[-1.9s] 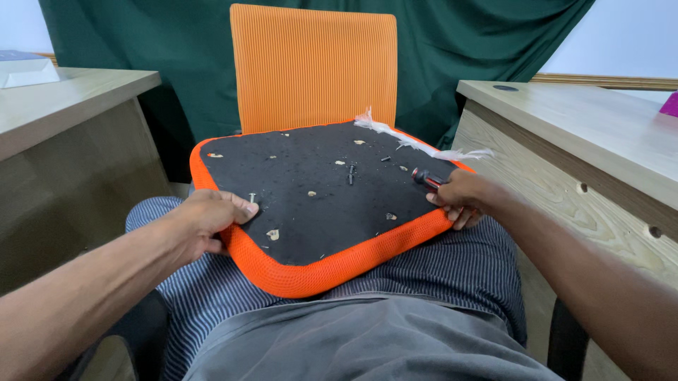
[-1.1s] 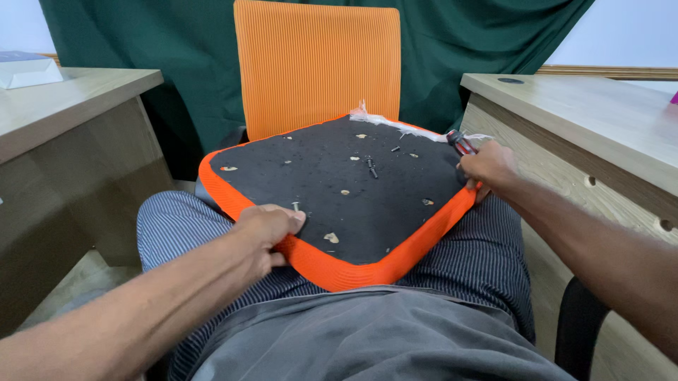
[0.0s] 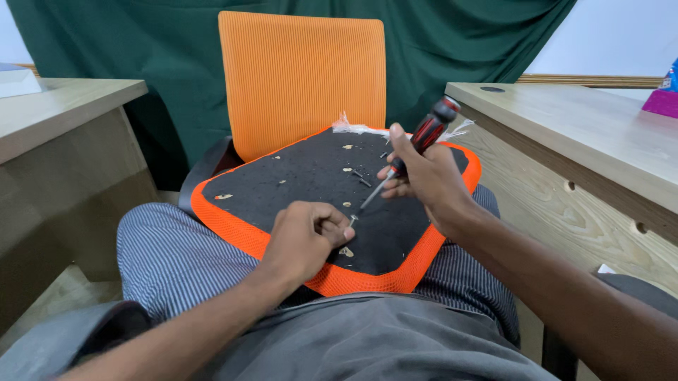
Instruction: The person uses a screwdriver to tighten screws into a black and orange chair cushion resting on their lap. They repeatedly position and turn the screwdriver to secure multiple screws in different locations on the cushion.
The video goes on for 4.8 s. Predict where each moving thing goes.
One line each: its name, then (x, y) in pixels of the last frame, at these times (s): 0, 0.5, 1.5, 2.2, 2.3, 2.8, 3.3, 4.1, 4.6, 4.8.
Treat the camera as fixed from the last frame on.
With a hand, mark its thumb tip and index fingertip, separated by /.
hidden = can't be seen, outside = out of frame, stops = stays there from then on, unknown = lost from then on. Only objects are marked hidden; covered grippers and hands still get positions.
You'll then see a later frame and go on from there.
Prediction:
red and black screwdriver: (408, 156) (419, 141) (407, 144) (402, 151) (406, 154) (410, 148) (404, 145) (387, 141) stops
right hand: (394, 132)/(393, 163) (402, 140)/(403, 150) (380, 163)/(388, 155) (376, 174)/(375, 160) (380, 177)/(381, 164) (380, 175)/(385, 159) (375, 176)/(382, 160) (365, 181)/(366, 174) (363, 184)/(368, 173) (358, 183)/(367, 172)

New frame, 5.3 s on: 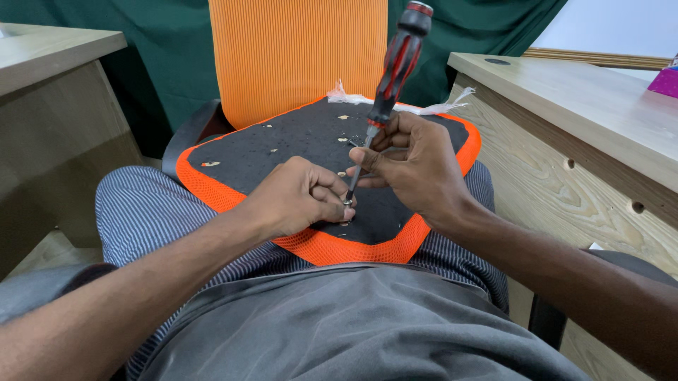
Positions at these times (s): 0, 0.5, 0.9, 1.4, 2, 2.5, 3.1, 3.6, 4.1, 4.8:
red and black screwdriver: (383, 104) (408, 108) (397, 114) (399, 114) (392, 111) (382, 110) (353, 108) (356, 110) (363, 108) (399, 130)
silver screw: (346, 204) (330, 186) (334, 202) (339, 203) stops
left hand: (350, 216)/(349, 212) (329, 198)/(333, 185) (336, 212)/(342, 212) (336, 212)/(334, 211) (342, 218)/(338, 216) (342, 213)/(333, 215) (342, 214)/(337, 215) (345, 214)/(320, 218) (344, 215)/(333, 213) (343, 212)/(339, 207)
right hand: (355, 152)/(366, 141) (357, 144)/(367, 140) (353, 155)/(367, 148) (355, 155)/(372, 150) (351, 157)/(365, 145) (350, 154)/(353, 137) (336, 167)/(336, 156) (336, 171)/(343, 161) (338, 167)/(343, 160) (374, 167)/(382, 168)

